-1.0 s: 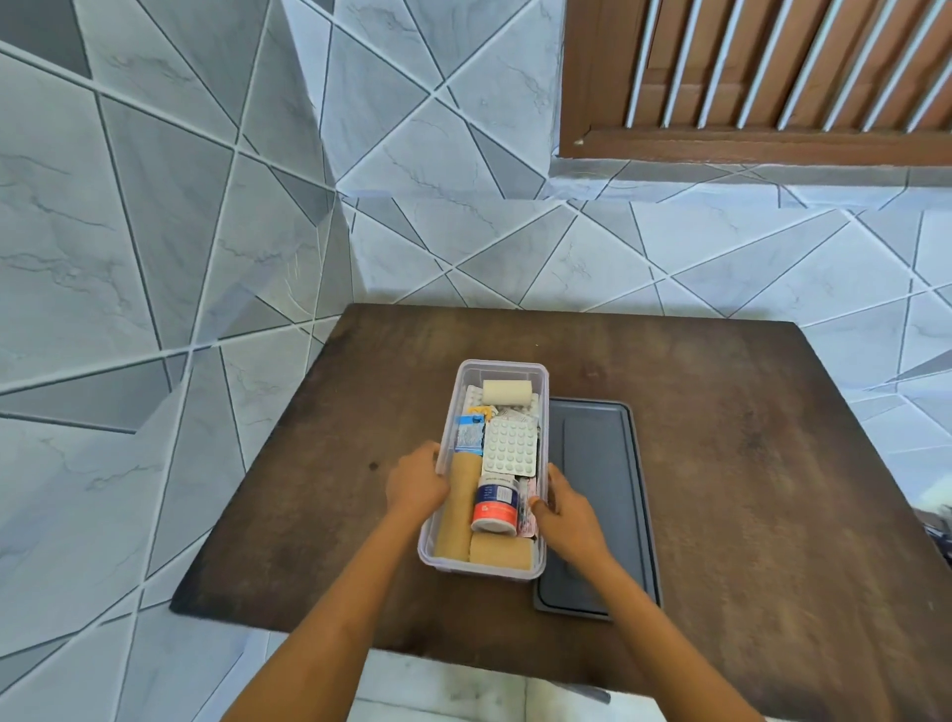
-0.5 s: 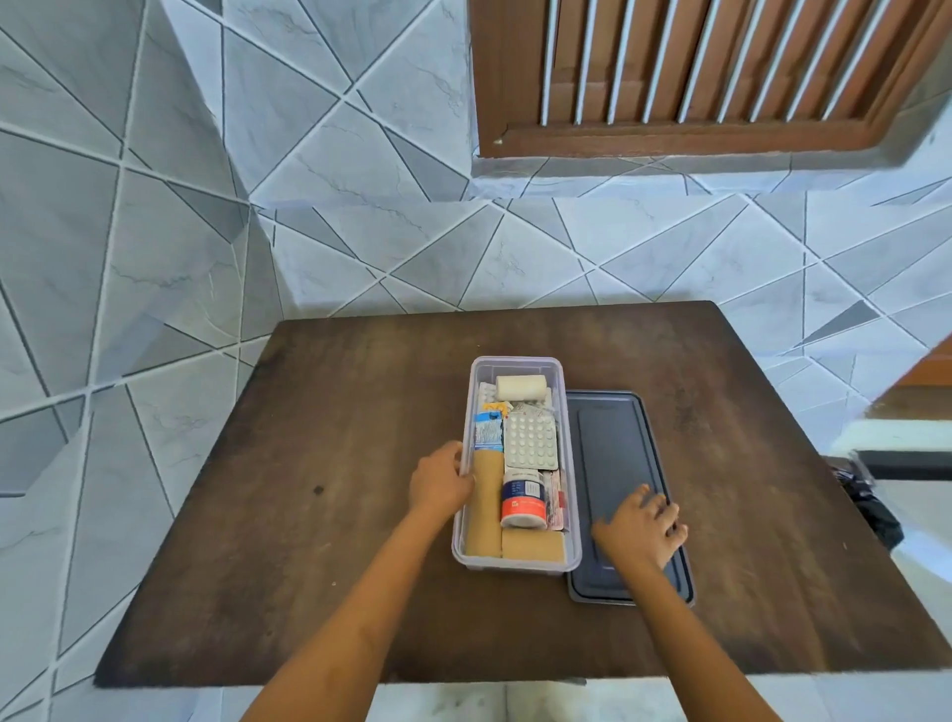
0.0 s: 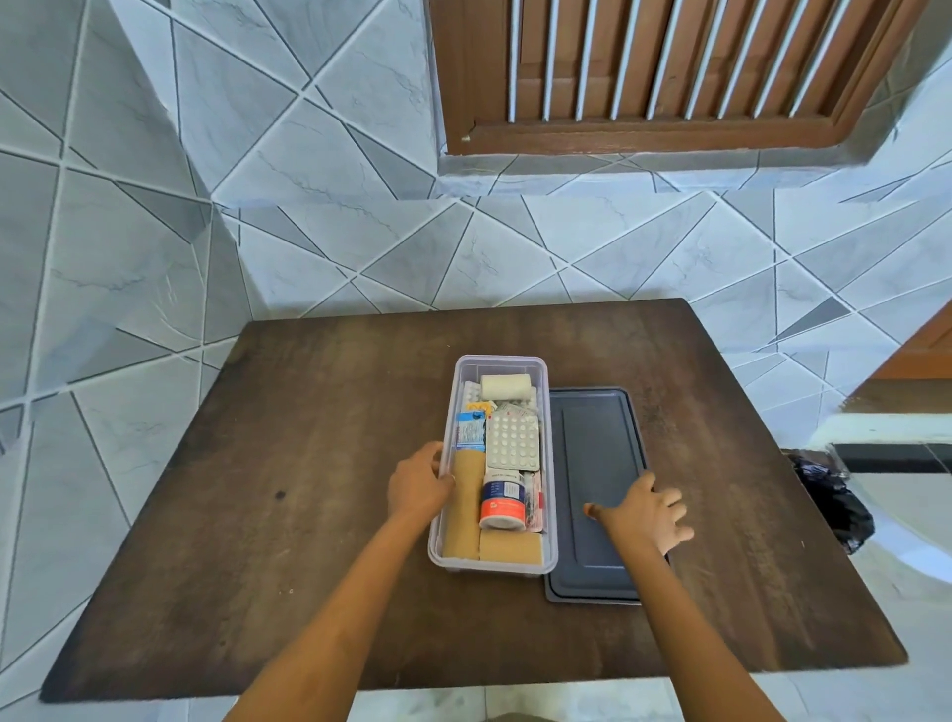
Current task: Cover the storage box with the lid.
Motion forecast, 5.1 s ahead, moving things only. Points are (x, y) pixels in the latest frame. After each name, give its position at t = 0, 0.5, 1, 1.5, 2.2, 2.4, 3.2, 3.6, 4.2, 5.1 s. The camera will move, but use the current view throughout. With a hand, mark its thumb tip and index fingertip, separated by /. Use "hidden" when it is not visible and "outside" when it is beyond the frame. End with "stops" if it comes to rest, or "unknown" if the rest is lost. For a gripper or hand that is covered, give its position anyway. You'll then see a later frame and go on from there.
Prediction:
dark grey plastic lid: (598, 491) (567, 460) (499, 460) (496, 457) stops
left hand: (452, 470)/(445, 444) (525, 390)/(531, 402) (454, 411)/(439, 394) (453, 410)/(442, 397) (446, 446)/(446, 456) (442, 469)/(445, 488) (440, 429)/(445, 454) (442, 430)/(449, 454) (449, 392)/(438, 411) (455, 364)/(450, 378)
right hand: (585, 507)/(647, 485) (551, 424)/(557, 427) (536, 461)/(562, 439) (544, 456)/(549, 444) (552, 467)/(539, 475) (552, 473)/(547, 484) (546, 435)/(540, 462) (545, 433)/(546, 456) (536, 401)/(542, 415) (529, 357)/(530, 365)

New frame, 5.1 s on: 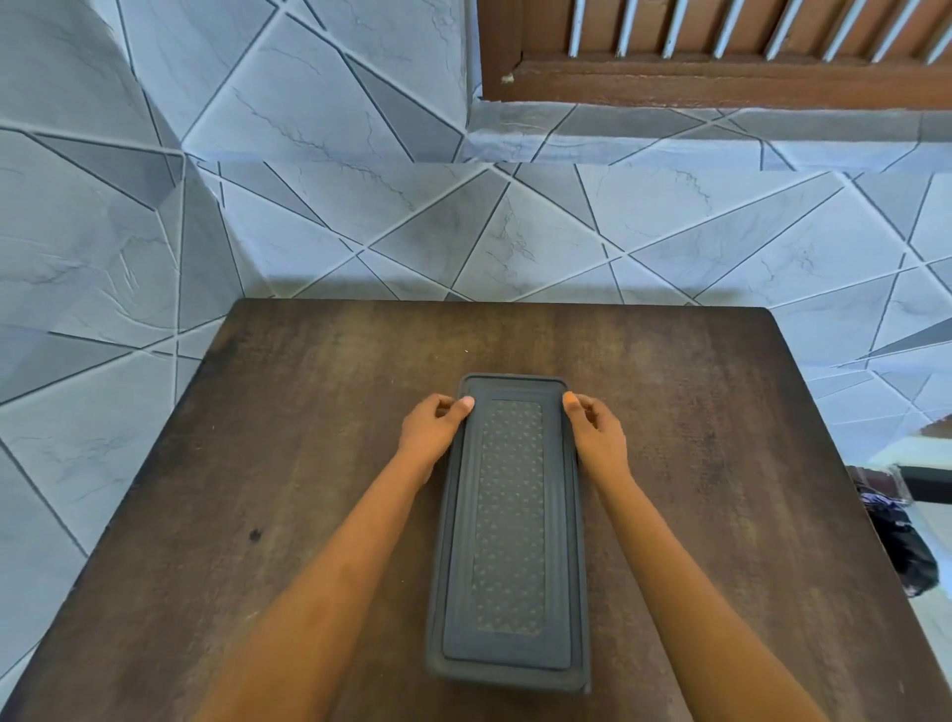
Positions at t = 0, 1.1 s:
dark grey plastic lid: (512, 521) (497, 381)
left hand: (471, 396)/(463, 406) (454, 390)/(431, 380)
right hand: (565, 396)/(565, 399) (533, 393)/(554, 379)

